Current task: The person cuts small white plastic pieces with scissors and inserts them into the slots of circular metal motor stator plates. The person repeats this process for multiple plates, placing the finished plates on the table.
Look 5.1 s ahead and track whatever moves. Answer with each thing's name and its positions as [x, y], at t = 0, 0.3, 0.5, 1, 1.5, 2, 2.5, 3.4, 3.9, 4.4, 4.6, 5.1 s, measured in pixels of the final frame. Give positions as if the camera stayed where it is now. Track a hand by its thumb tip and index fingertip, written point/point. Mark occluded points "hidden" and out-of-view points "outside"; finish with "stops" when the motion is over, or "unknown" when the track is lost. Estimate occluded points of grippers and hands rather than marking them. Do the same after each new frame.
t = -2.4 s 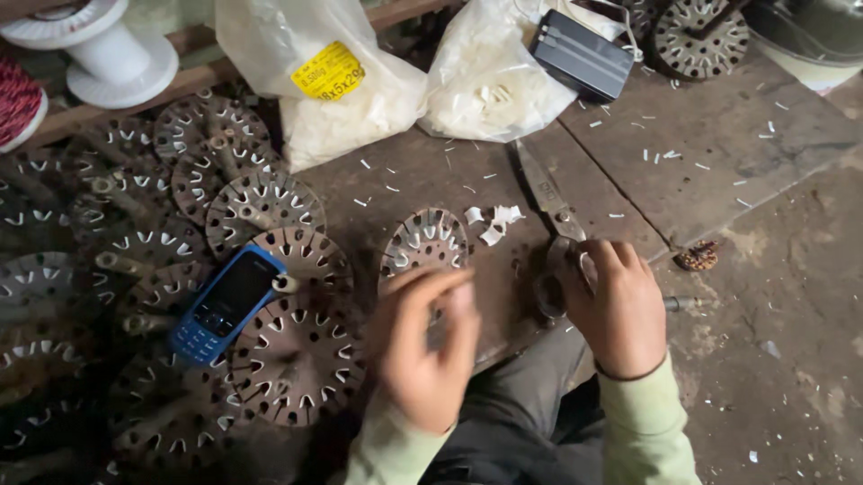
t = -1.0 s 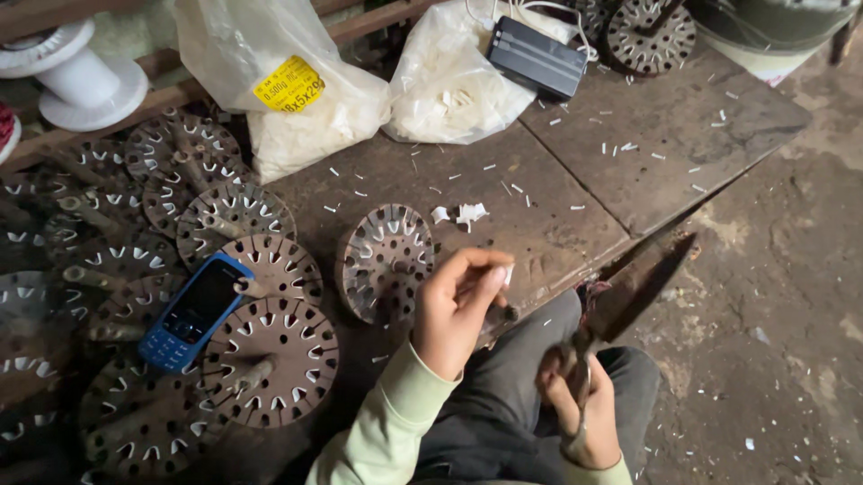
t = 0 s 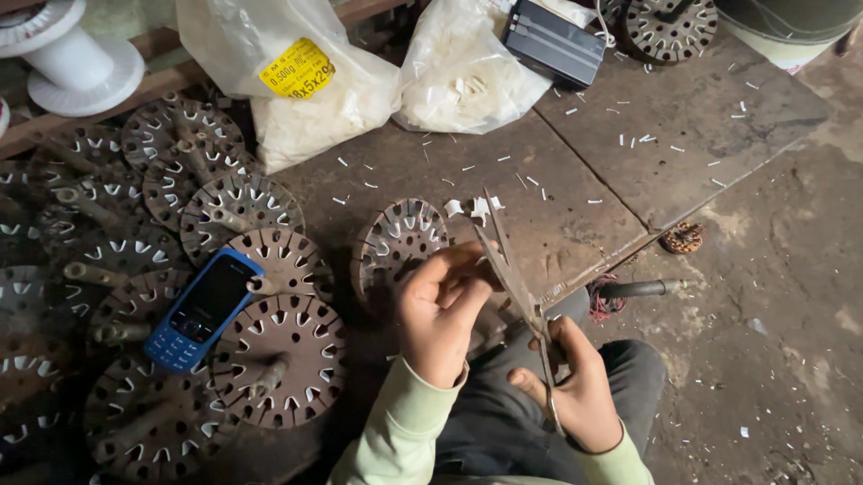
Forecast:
large metal scissors: [529, 313] [520, 306] [517, 309] [512, 313] [541, 258] [546, 200] [542, 208] stops
round slotted metal stator plate with shaft: [402, 253] [402, 253] [402, 253] [402, 253] [402, 253] [402, 253] [402, 253] [402, 253] [391, 271] [381, 280] [377, 282] [387, 272]
small white plastic piece: [488, 259] [490, 262] [487, 262] [485, 266] [483, 284] [485, 294] [474, 322] [424, 274] [403, 277] [384, 280] hidden hidden
left hand: [486, 280]/[480, 249] [472, 285]/[467, 254] [469, 287]/[465, 259] [470, 297]/[464, 276] [477, 295]/[472, 278] [477, 297]/[474, 284] [464, 319]/[465, 312] [391, 315]/[358, 288] [390, 309]/[362, 266] [393, 294]/[371, 281] [390, 297]/[372, 285] [372, 301]/[338, 280]
right hand: [507, 378]/[540, 348] [492, 377]/[528, 319] [489, 372]/[516, 327] [502, 358]/[539, 359] [536, 318]/[561, 320] [546, 258]/[566, 241] [484, 340]/[488, 314] [436, 290]/[435, 272] [397, 295]/[392, 249] [398, 274]/[395, 227] [398, 282]/[393, 227] [455, 273]/[460, 222]

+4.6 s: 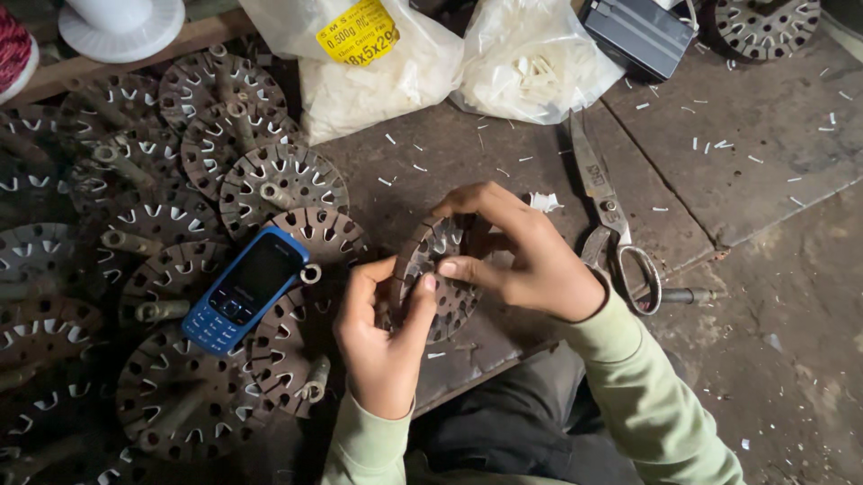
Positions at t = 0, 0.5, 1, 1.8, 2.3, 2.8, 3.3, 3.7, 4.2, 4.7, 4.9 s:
large metal scissors: [608, 210] [608, 210] [612, 230] [599, 299] [546, 348] [535, 349] [536, 366] [528, 340] [603, 200] [604, 209] [604, 209]
round slotted metal stator plate with shaft: [437, 276] [452, 267] stops
small white plastic piece: hidden hidden hidden [526, 223] [520, 299] [524, 296] [510, 303] [500, 308] [506, 294] [497, 318] [505, 312]
left hand: [429, 284]/[410, 270] [414, 289]/[381, 263] [537, 221]/[530, 184] [528, 227]/[529, 204] [529, 314]/[524, 278] [508, 309]/[506, 286] [495, 330]/[488, 297] [489, 312]/[481, 293] [501, 306]/[507, 282] [483, 318]/[490, 310] [504, 330]/[499, 304]
right hand: [442, 272]/[444, 213] [500, 266]/[513, 213] [577, 303]/[615, 284] [560, 371]/[568, 355] [525, 431]/[520, 361] [508, 419]/[525, 339] [512, 404]/[541, 386] [515, 383]/[542, 384] [585, 250]/[625, 236] [522, 337]/[519, 322] [521, 327]/[522, 309]

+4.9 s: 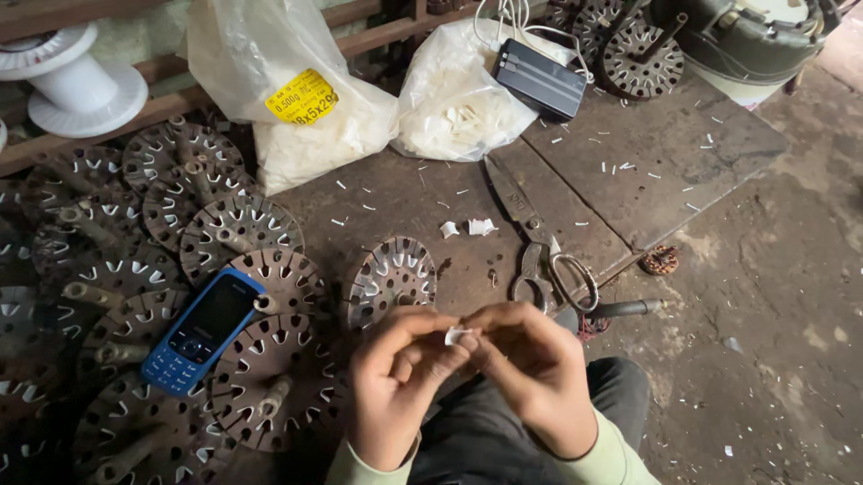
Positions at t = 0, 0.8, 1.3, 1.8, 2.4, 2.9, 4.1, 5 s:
large metal scissors: [534, 229] [534, 229] [534, 229] [534, 229] [534, 229] [534, 229] [547, 285] [511, 345]
round slotted metal stator plate with shaft: [391, 286] [391, 286] [391, 286] [391, 286] [378, 299] [376, 316] [378, 293] [378, 293]
small white plastic piece: [457, 335] [456, 354] [439, 343] hidden hidden hidden hidden hidden
left hand: [458, 352]/[452, 329] [446, 356]/[442, 348] [420, 339]/[418, 328] [382, 351]/[336, 297] [372, 343]/[342, 282] [369, 333]/[338, 298] [461, 274]/[463, 250] [466, 307]/[473, 280]
right hand: [473, 348]/[471, 331] [467, 365]/[465, 353] [444, 345]/[448, 338] [393, 342]/[373, 311] [382, 333]/[373, 276] [372, 317]/[363, 264] [545, 353]/[572, 336] [483, 421]/[528, 376]

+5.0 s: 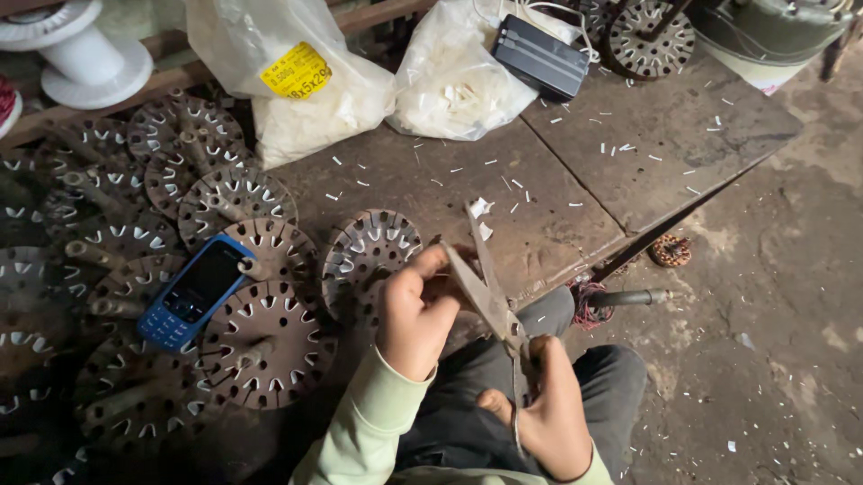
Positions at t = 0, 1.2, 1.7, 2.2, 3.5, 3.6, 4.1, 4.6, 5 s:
large metal scissors: [507, 326] [493, 336] [532, 266] [529, 221] stops
round slotted metal stator plate with shaft: [372, 265] [372, 265] [372, 265] [372, 265] [372, 265] [372, 265] [370, 278] [365, 286] [363, 284]
small white plastic piece: hidden [467, 288] [463, 290] [443, 319] [357, 305] hidden hidden hidden hidden
left hand: [464, 287]/[471, 260] [465, 308]/[454, 288] [455, 306]/[452, 285] [437, 325]/[436, 306] [368, 337]/[330, 311] [368, 336]/[314, 301] [357, 307]/[327, 251] [359, 290]/[334, 265] [356, 293]/[320, 265]
right hand: [477, 399]/[525, 358] [474, 382]/[507, 363] [523, 323]/[551, 319] [495, 320]/[495, 282] [390, 323]/[374, 302] [379, 317]/[358, 291] [371, 294]/[372, 229] [374, 279]/[368, 229] [381, 274]/[386, 214]

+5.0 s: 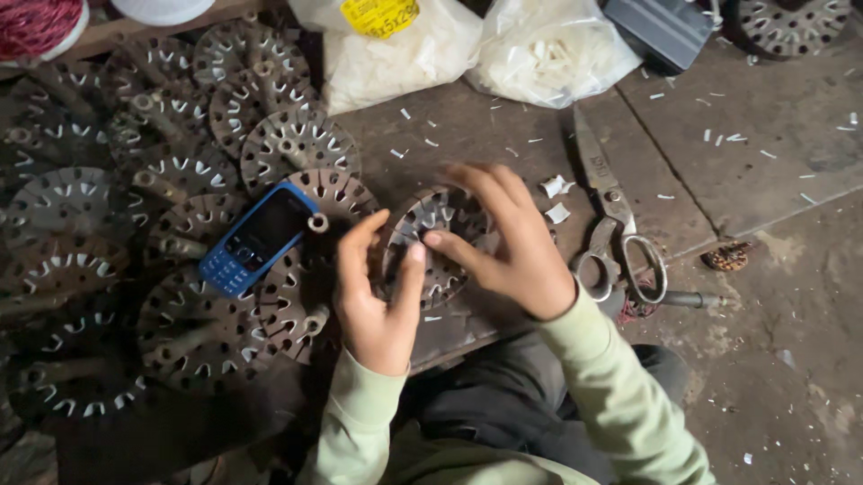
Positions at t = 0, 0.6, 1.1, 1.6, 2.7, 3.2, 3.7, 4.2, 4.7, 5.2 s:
large metal scissors: [615, 203] [615, 221] [621, 298] [544, 296] [547, 288] [622, 195] [609, 199] stops
small white plastic piece: [557, 213] [555, 209] [549, 238] [527, 239] hidden hidden [482, 311] [484, 326] [475, 327] [458, 340]
left hand: [415, 254]/[381, 219] [544, 211]/[568, 187] [546, 232]/[554, 223] [509, 256]/[507, 225] [514, 274]/[509, 251] [486, 292]/[489, 277] [476, 317]/[479, 298] [469, 330]/[476, 310] [458, 337]/[458, 324] [454, 354]/[452, 332]
right hand: [443, 238]/[458, 174] [598, 292]/[629, 273] [570, 346]/[577, 342] [501, 378]/[542, 340] [510, 343]/[547, 331] [613, 253]/[649, 242] [503, 340]/[506, 298] [496, 346]/[501, 323] [487, 344]/[487, 322] [478, 351]/[480, 336]

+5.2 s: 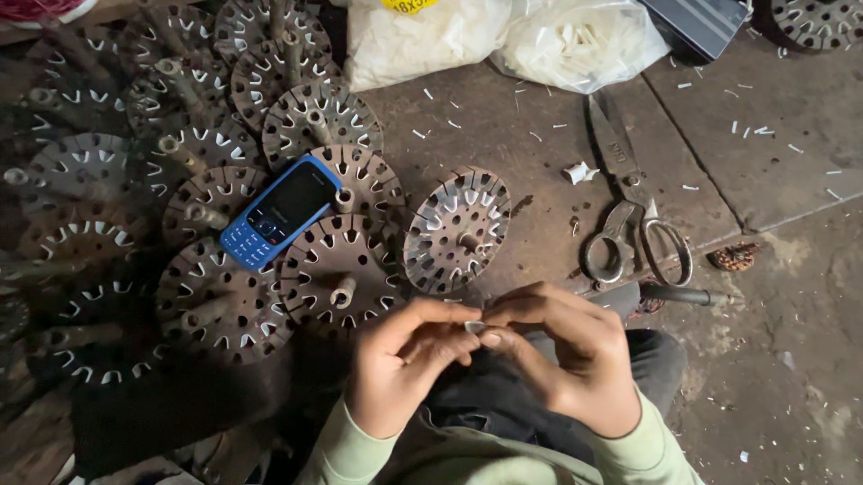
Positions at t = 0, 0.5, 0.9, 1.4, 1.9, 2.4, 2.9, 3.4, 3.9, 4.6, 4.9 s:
large metal scissors: [631, 189] [631, 189] [631, 189] [631, 189] [631, 189] [629, 198] [624, 275] [620, 305] [585, 294] [546, 301] [543, 304]
round slotted metal stator plate with shaft: [456, 230] [456, 230] [456, 230] [473, 214] [485, 207] stops
small white plastic piece: [473, 326] [462, 298] hidden hidden hidden hidden hidden hidden hidden hidden hidden
small white plastic piece: [580, 172] [580, 172] [580, 172] [580, 172] [580, 172] [571, 210] [564, 239] [558, 238] [549, 237] [553, 251] [535, 252]
left hand: [468, 340]/[466, 318] [453, 318]/[436, 290] [430, 287]/[405, 240] [466, 249]/[423, 204] [439, 258]/[410, 232] [566, 198]/[583, 147] [564, 242]/[559, 235] [536, 314]/[548, 286] [542, 253]/[545, 226] [536, 275]/[530, 239] [531, 283]/[525, 246]
right hand: [494, 337]/[497, 322] [476, 307]/[478, 291] [467, 274]/[442, 237] [470, 216]/[468, 160] [504, 221]/[517, 168] [604, 277]/[645, 256] [585, 334]/[599, 318] [572, 366]/[576, 348] [545, 361]/[559, 346] [511, 363]/[533, 337] [513, 358]/[537, 333]

